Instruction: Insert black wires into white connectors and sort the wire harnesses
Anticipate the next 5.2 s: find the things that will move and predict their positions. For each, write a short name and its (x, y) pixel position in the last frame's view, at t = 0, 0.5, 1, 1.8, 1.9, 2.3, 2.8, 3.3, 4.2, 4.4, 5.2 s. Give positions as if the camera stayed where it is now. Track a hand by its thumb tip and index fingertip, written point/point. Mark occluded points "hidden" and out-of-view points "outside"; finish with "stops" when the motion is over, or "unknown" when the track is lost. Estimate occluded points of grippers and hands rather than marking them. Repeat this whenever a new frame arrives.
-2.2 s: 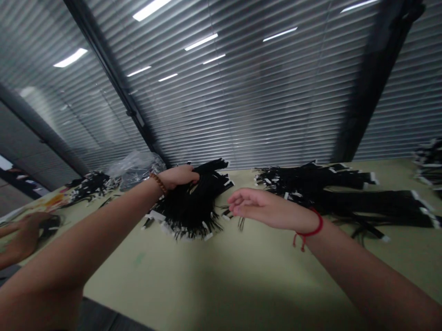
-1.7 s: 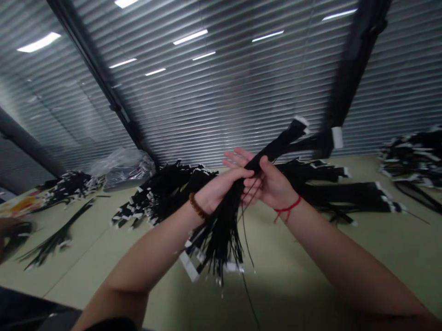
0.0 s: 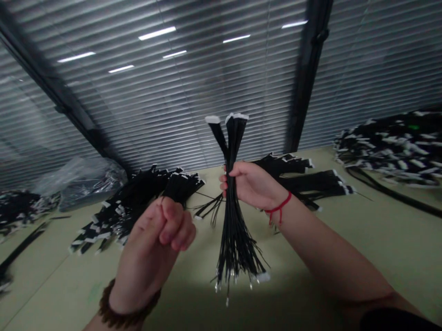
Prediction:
bundle of black wire harnesses with white connectors: (231, 193) (218, 207) (233, 252) (231, 248) stops
single black wire: (164, 195) (150, 199) (203, 229) (197, 243) stops
single black wire: hidden hidden hidden (256, 242) (263, 239) (263, 233) (265, 231) (283, 197) (254, 212) (254, 213) (256, 219)
black wire harness with white connector: hidden hidden hidden hidden hidden hidden hidden (242, 232) (229, 226) (228, 226) (235, 231)
left hand: (172, 209)/(170, 224) (147, 214)/(142, 224) (191, 242)/(191, 267) unknown
right hand: (226, 173)/(227, 173) (215, 193)/(213, 190) (229, 225)/(231, 228) (232, 219)/(235, 222) (235, 214)/(237, 217) (239, 203)/(243, 208) (242, 201)/(248, 208) (257, 180)/(255, 183) (252, 216)/(250, 227) (253, 218)/(253, 231) (238, 225)/(249, 235)

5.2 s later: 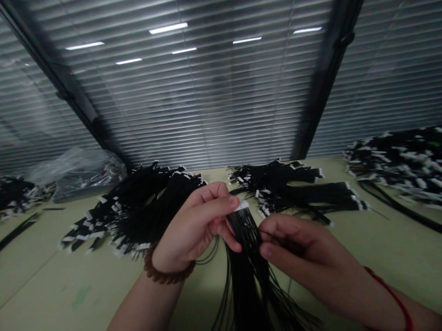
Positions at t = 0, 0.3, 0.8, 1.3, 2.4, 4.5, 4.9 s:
black wire harness with white connector: (257, 257) (256, 261) (253, 265) (253, 265) (225, 259) (132, 172) (160, 208)
left hand: (244, 202)/(228, 210) (241, 204)/(228, 214) (238, 205)/(223, 212) (237, 204)/(231, 209) (196, 186)/(211, 205) (146, 125)/(157, 133) (183, 188)/(181, 182)
right hand: (255, 245)/(267, 258) (259, 246)/(273, 263) (258, 241)/(271, 260) (260, 242)/(272, 259) (255, 275)/(231, 264) (224, 258)/(215, 255) (239, 232)/(239, 240)

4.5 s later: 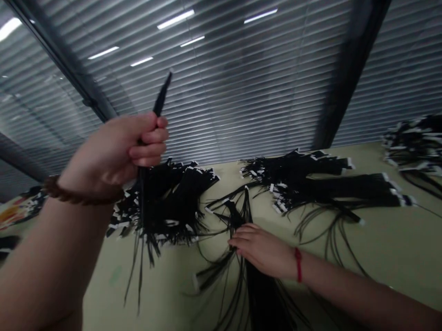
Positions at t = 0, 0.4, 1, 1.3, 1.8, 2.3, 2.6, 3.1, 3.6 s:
single black wire: hidden hidden hidden hidden (267, 194) (262, 193) (259, 193) (256, 202) (273, 193)
black wire harness with white connector: (143, 170) (175, 202) hidden hidden hidden hidden hidden hidden hidden
black wire harness with white connector: hidden hidden (268, 229) (249, 238) (248, 233) (265, 235) (262, 236) (247, 239) hidden
left hand: (152, 124)/(162, 131) (195, 183)/(193, 177) (266, 187)/(265, 187) (266, 207)/(255, 189) (270, 215)/(262, 200) (248, 179)/(240, 186) (245, 179)/(234, 197) (223, 187)/(219, 203) unknown
right hand: (237, 251)/(228, 248) (252, 227)/(252, 235) (286, 173)/(279, 176) (237, 212)/(254, 224) (242, 213)/(259, 229) (247, 193)/(244, 218) (243, 200)/(245, 224) (242, 209)/(237, 232) (260, 194)/(252, 234)

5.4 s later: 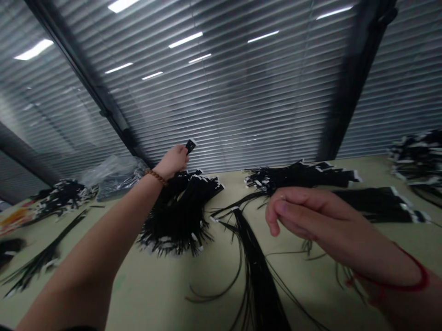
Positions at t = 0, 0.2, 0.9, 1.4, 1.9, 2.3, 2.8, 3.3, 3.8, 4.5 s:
single black wire: (285, 200) (270, 210) (276, 212) (280, 212) hidden hidden hidden hidden hidden hidden
black wire harness with white connector: (176, 188) (183, 167) (155, 162) (183, 203) hidden hidden hidden hidden hidden hidden
black wire harness with white connector: hidden hidden hidden hidden hidden (267, 244) (281, 261) (291, 276) (297, 290) (286, 270)
left hand: (196, 149)/(195, 153) (173, 114)/(179, 114) (151, 108)/(154, 109) (197, 186)/(195, 181) (224, 222)/(225, 225) (251, 183)/(246, 190) (267, 194)/(255, 212) (269, 220)/(270, 182) (284, 230)/(285, 192) (241, 192)/(232, 220)
right hand: (270, 202)/(270, 231) (250, 217)/(247, 209) (248, 221)/(246, 220) (252, 221)/(250, 225) (298, 173)/(284, 192) (243, 222)/(237, 223) (258, 215)/(253, 234) (266, 228)/(262, 266) (276, 251)/(267, 292) (258, 229)/(248, 255)

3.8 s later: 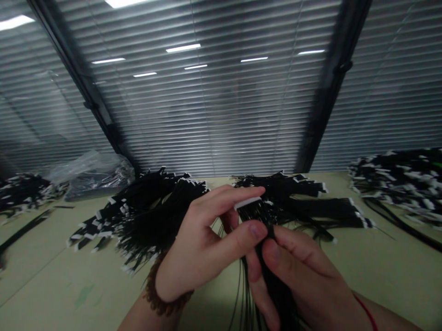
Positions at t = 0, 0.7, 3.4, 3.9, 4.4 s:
bundle of black wire harnesses with white connectors: (241, 271) (241, 271) (241, 271) (241, 271) (260, 262)
black wire harness with white connector: (273, 271) (265, 259) (177, 207) hidden hidden
left hand: (265, 223)/(267, 193) (231, 192)/(221, 218) (190, 188)/(187, 183) (228, 218)/(224, 211) (236, 203)/(234, 204)
right hand: (258, 241)/(249, 278) (243, 225)/(233, 250) (333, 181)/(318, 203) (355, 182)/(322, 180) unknown

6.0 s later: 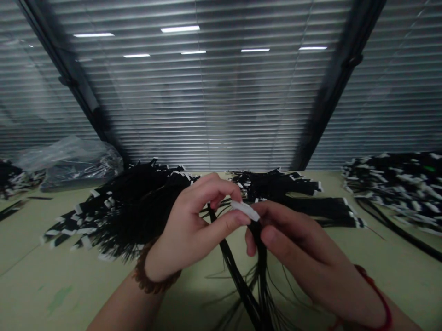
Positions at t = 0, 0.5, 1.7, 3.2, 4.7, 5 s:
bundle of black wire harnesses with white connectors: (262, 257) (270, 258) (276, 269) (276, 270) (282, 280) (279, 276)
black wire harness with white connector: (233, 268) (221, 276) (229, 278) (242, 262) (247, 269) (254, 262)
left hand: (244, 211)/(244, 208) (237, 198)/(231, 235) (236, 196)/(231, 234) (225, 187)/(215, 219) (235, 191)/(212, 229) (223, 176)/(231, 219)
right hand: (254, 224)/(250, 251) (255, 223)/(248, 261) (237, 254)/(271, 250) (228, 250)/(258, 270) (230, 264)/(241, 292) (235, 243)/(241, 268)

